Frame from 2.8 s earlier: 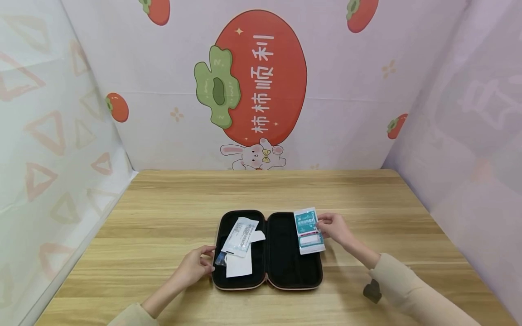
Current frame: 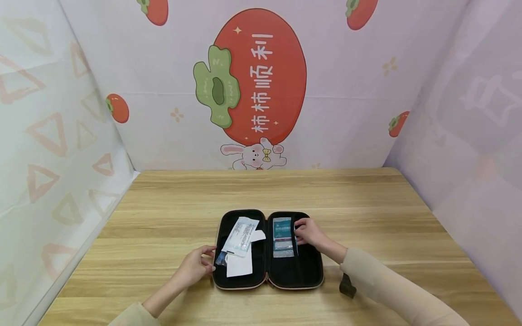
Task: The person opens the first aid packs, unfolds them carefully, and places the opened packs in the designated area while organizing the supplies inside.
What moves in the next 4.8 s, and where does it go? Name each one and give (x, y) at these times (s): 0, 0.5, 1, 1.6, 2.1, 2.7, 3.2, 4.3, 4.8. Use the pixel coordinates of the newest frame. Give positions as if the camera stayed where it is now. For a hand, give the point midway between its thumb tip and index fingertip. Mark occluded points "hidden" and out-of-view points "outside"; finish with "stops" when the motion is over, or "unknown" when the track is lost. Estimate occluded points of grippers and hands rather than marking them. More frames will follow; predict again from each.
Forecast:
right hand: (293, 229) (293, 230) (296, 228) (281, 228) (267, 230) (252, 235) (245, 243) stops

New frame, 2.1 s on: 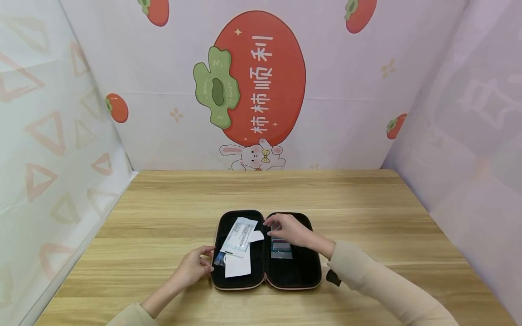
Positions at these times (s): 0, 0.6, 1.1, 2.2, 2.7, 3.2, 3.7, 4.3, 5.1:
teal and white medical packet: (239, 237) (239, 237) (238, 237) (238, 237) (237, 235) (236, 225) (241, 216) (255, 214) (280, 220)
right hand: (266, 231) (251, 235) (244, 243) (240, 247) (240, 244) (242, 227) (248, 216) (260, 208) (285, 211)

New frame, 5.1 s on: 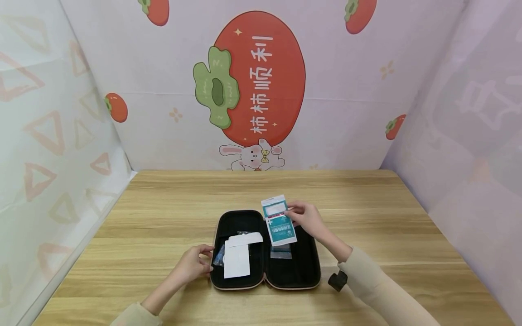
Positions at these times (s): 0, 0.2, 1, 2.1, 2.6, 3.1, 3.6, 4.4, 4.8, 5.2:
teal and white medical packet: (279, 220) (285, 224) (303, 234) (305, 240) (300, 241) (296, 239) (293, 237) (286, 237) stops
right hand: (285, 211) (292, 214) (312, 224) (314, 231) (308, 231) (303, 230) (301, 231) (298, 232) stops

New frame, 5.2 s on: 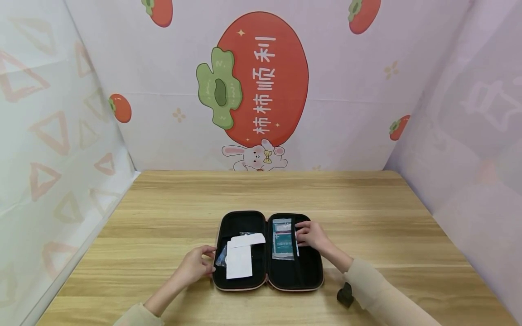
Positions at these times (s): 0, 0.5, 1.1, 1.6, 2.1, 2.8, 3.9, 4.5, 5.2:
right hand: (297, 233) (297, 233) (297, 228) (279, 229) (261, 234) (246, 243) (246, 244) (248, 239) (255, 231)

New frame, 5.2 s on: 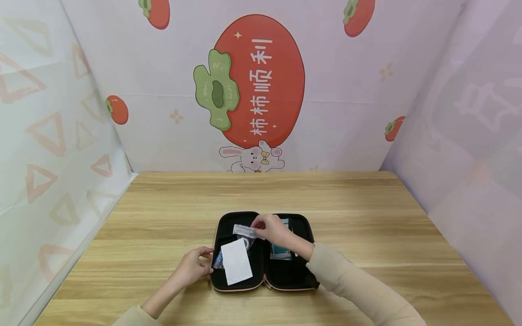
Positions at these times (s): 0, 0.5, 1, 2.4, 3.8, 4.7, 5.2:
small wrapped adhesive bandage: (247, 232) (256, 232) (265, 229) (293, 230) (303, 241) (296, 240) (288, 240)
right hand: (252, 231) (259, 232) (268, 230) (298, 229) (307, 242) (299, 240) (295, 239)

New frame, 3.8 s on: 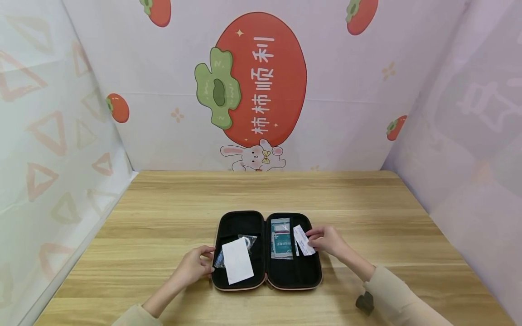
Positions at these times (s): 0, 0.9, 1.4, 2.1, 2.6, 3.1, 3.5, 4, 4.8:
small wrapped adhesive bandage: (304, 240) (297, 239) (290, 239) (286, 240) stops
right hand: (309, 242) (301, 239) (296, 239) (293, 240) (293, 241) (295, 239) (298, 235) (284, 237) (258, 245)

